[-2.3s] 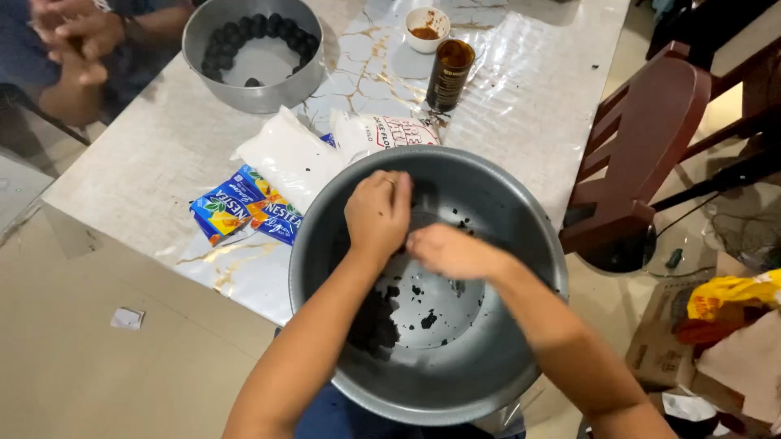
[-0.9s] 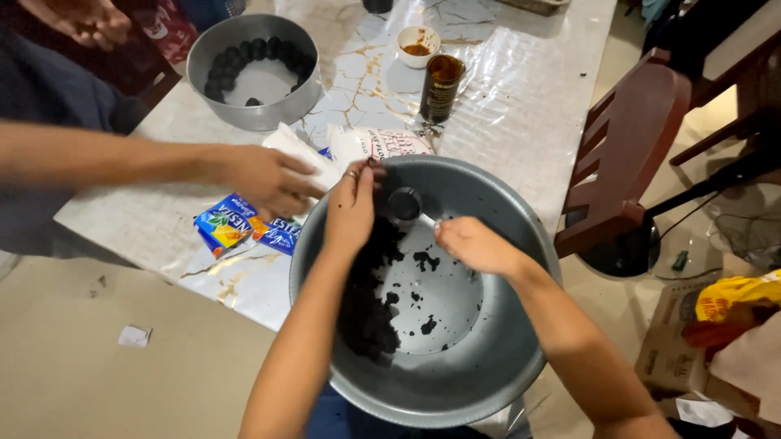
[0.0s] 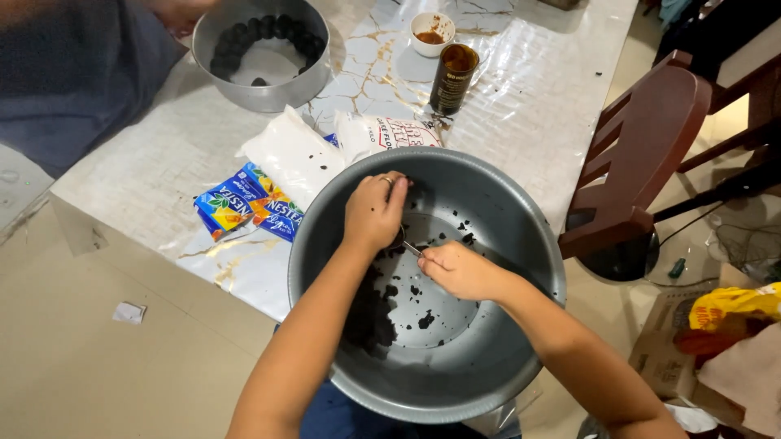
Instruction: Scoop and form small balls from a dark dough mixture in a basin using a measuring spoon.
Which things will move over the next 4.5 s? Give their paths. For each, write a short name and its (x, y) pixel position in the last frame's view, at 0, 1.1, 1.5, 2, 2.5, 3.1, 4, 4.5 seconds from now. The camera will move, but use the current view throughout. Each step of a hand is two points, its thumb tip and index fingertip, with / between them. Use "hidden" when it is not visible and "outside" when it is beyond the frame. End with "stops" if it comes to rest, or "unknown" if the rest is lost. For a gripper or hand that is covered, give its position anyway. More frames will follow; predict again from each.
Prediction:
metal measuring spoon set: (412, 249) (416, 249) (426, 228) (433, 223) (421, 249) (422, 244) (441, 212) (428, 233)
scoop-sized lump of dark dough: hidden (395, 235) (400, 210) (410, 203) (404, 215) (398, 229) (420, 182) (400, 172)
left hand: (402, 180)/(406, 184) (394, 178)/(392, 183) (380, 165)/(386, 173) (393, 204)/(394, 182) (423, 193)/(417, 179) (392, 169)/(402, 163) (436, 192)/(447, 206) (402, 178)/(396, 183)
right hand: (420, 263)/(436, 274) (423, 264)/(443, 274) (435, 242)/(447, 261) (442, 232)/(455, 248) (423, 258)/(431, 273) (431, 257)/(444, 271) (447, 226)/(463, 243) (439, 244)/(443, 261)

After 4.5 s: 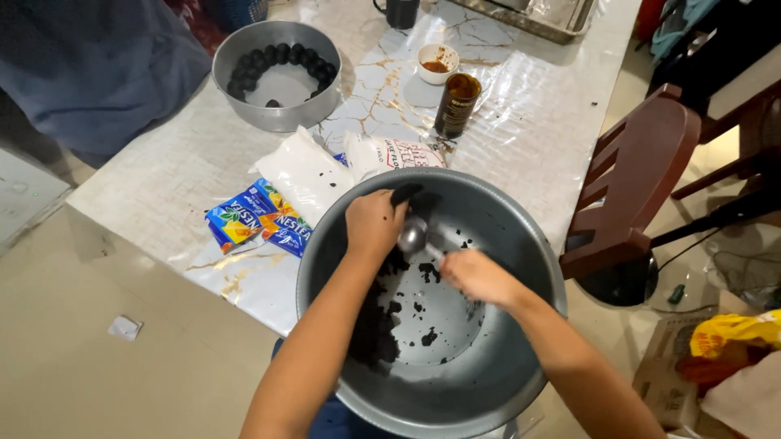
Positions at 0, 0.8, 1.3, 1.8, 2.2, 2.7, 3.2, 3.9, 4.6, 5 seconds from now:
metal measuring spoon set: (432, 251) (443, 234) (456, 223) (462, 219) (471, 214) (472, 213) (444, 205) (468, 198) (488, 186) (483, 189)
scoop-sized lump of dark dough: (405, 193) (422, 211) (437, 235) (440, 229) (448, 229) (449, 221) (428, 217) (433, 213) (349, 152) (346, 152)
left hand: (407, 198)/(401, 203) (419, 221)/(414, 194) (429, 248)/(409, 242) (431, 254)/(438, 244) (413, 274)/(394, 260) (414, 249)/(397, 242) (419, 268)/(411, 247) (411, 213)/(418, 207) (348, 175)/(344, 155) (345, 173)/(341, 153)
right hand: (443, 262)/(446, 279) (448, 237)/(450, 260) (435, 248)/(451, 238) (448, 228)/(445, 231) (446, 238)/(456, 227) (458, 221)/(452, 222) (441, 211)/(438, 221) (456, 209)/(450, 209) (478, 191)/(470, 196) (472, 193)/(465, 200)

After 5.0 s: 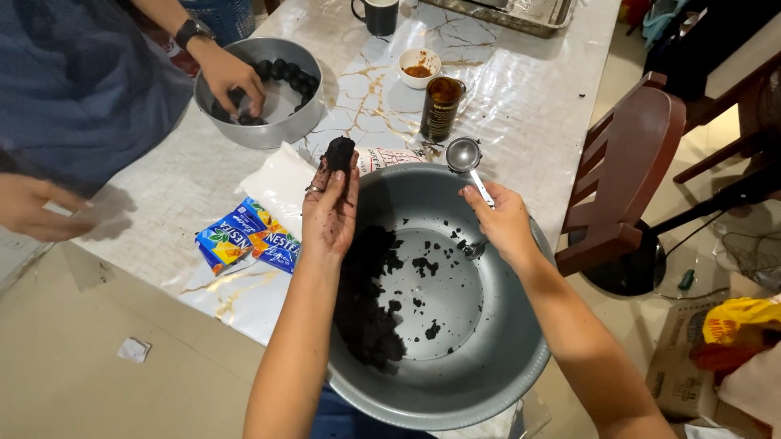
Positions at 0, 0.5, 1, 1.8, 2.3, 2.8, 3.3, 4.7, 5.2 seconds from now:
metal measuring spoon set: (478, 183) (476, 188) (470, 192) (426, 222) (431, 237) (439, 230) (407, 254) hidden (386, 258)
scoop-sized lump of dark dough: (339, 154) (338, 183) (338, 210) hidden hidden hidden hidden hidden hidden
scoop-sized lump of dark dough: hidden hidden hidden hidden (416, 231) (415, 226) hidden hidden (367, 245)
left hand: (339, 175)/(334, 156) (322, 172)/(329, 151) (385, 201)/(383, 182) (385, 235)/(387, 236) (404, 252)/(415, 224) (393, 205)/(391, 188) (396, 199)/(393, 207) (360, 244)/(358, 239) (354, 198)/(386, 212)
right hand: (467, 187)/(461, 195) (466, 194)/(462, 200) (461, 197)/(457, 202) (432, 220)/(436, 240) (435, 233)/(436, 255) (441, 226)/(447, 247) (410, 264)/(427, 277) unknown

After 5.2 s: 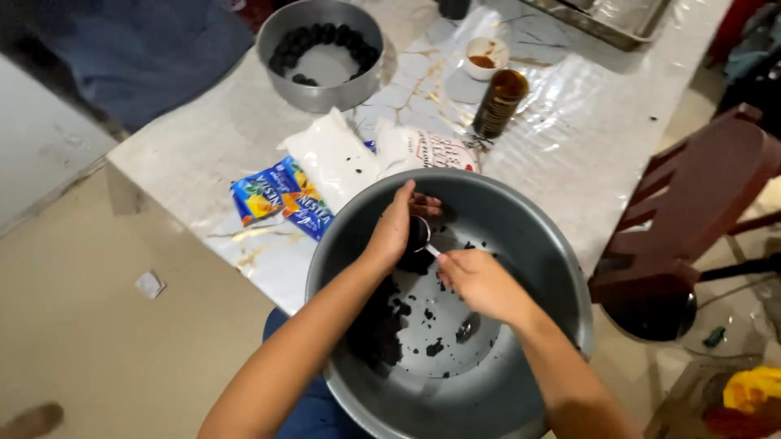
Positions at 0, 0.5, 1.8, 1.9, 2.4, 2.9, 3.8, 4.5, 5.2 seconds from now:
metal measuring spoon set: (433, 251) (448, 270) (453, 276) (453, 277) (454, 267) (491, 244) (458, 269) (464, 264) (456, 274)
scoop-sized lump of dark dough: (416, 234) (421, 253) hidden hidden (430, 247) (474, 220) hidden (444, 242) (441, 247)
left hand: (413, 183)/(441, 205) (395, 177)/(424, 194) (470, 213)/(453, 240) (465, 209)/(451, 237) (417, 169)/(412, 160) (446, 235)/(446, 216) (464, 196)/(459, 180) (420, 179)/(419, 162) (449, 206)/(449, 184)
right hand: (441, 256)/(449, 284) (455, 277)/(470, 299) (454, 286)/(468, 307) (453, 286)/(468, 306) (459, 280)/(470, 300) (497, 254)/(499, 278) (457, 274)/(469, 292) (468, 275)/(474, 294) (458, 292)/(474, 304)

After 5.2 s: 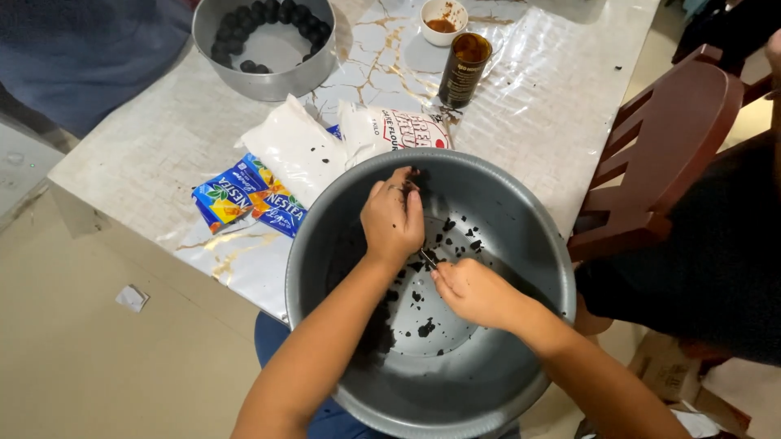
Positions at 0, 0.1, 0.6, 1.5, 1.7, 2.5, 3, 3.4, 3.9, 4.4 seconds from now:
metal measuring spoon set: (428, 260) (428, 259) (433, 256) (452, 238) (451, 238) (455, 229) (458, 222) (465, 217) (487, 212) (501, 206)
scoop-sized lump of dark dough: (410, 234) (410, 235) (408, 238) (427, 217) (425, 219) (429, 208) (437, 199) (448, 193) (468, 185) (485, 175)
left hand: (413, 191)/(410, 168) (412, 193)/(408, 166) (389, 157)/(384, 158) (422, 166)/(446, 208) (418, 167)/(442, 212) (406, 160)/(445, 215) (399, 156)/(446, 217) (398, 156)/(440, 221) (392, 230)/(397, 226) (403, 242)/(396, 232)
right hand: (432, 277)/(449, 287) (432, 277)/(449, 287) (442, 268)/(457, 281) (464, 245)/(483, 266) (464, 246)/(482, 267) (468, 234)/(484, 257) (466, 231)/(475, 253) (471, 230)/(473, 256) (500, 221)/(513, 245) (518, 216)/(532, 240)

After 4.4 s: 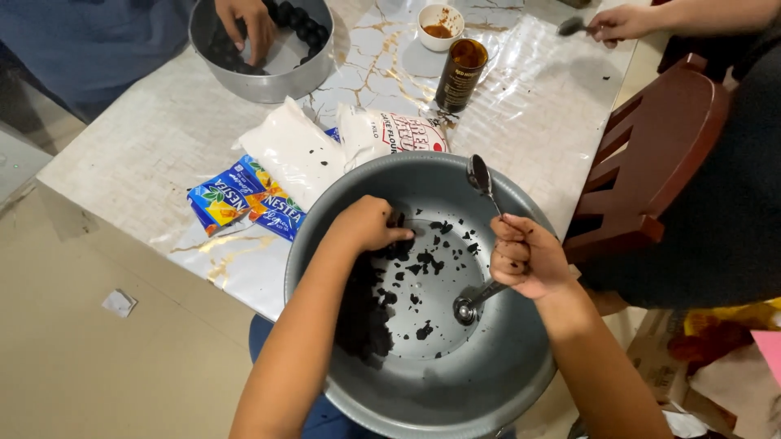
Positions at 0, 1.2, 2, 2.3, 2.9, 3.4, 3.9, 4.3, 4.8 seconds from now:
metal measuring spoon set: (495, 205) (477, 215) (455, 221) (457, 225) (446, 236) (445, 230) (444, 230) (453, 229) (391, 280)
scoop-sized lump of dark dough: (480, 174) (461, 187) (437, 195) (438, 195) (428, 207) (363, 155) (345, 145) (330, 135) hidden
left hand: (399, 242)/(392, 232) (397, 238)/(394, 235) (456, 226)/(465, 221) (450, 212)/(455, 224) (441, 213)/(436, 238) (369, 163)/(364, 180) (359, 150)/(351, 144) (383, 162)/(363, 167) (387, 185)/(390, 178)
right hand: (512, 214)/(526, 238) (482, 224)/(483, 246) (462, 235)/(461, 254) (461, 235)/(460, 258) (450, 246)/(456, 270) (450, 240)/(457, 261) (450, 238)/(456, 258) (454, 236)/(458, 258) (393, 282)/(406, 296)

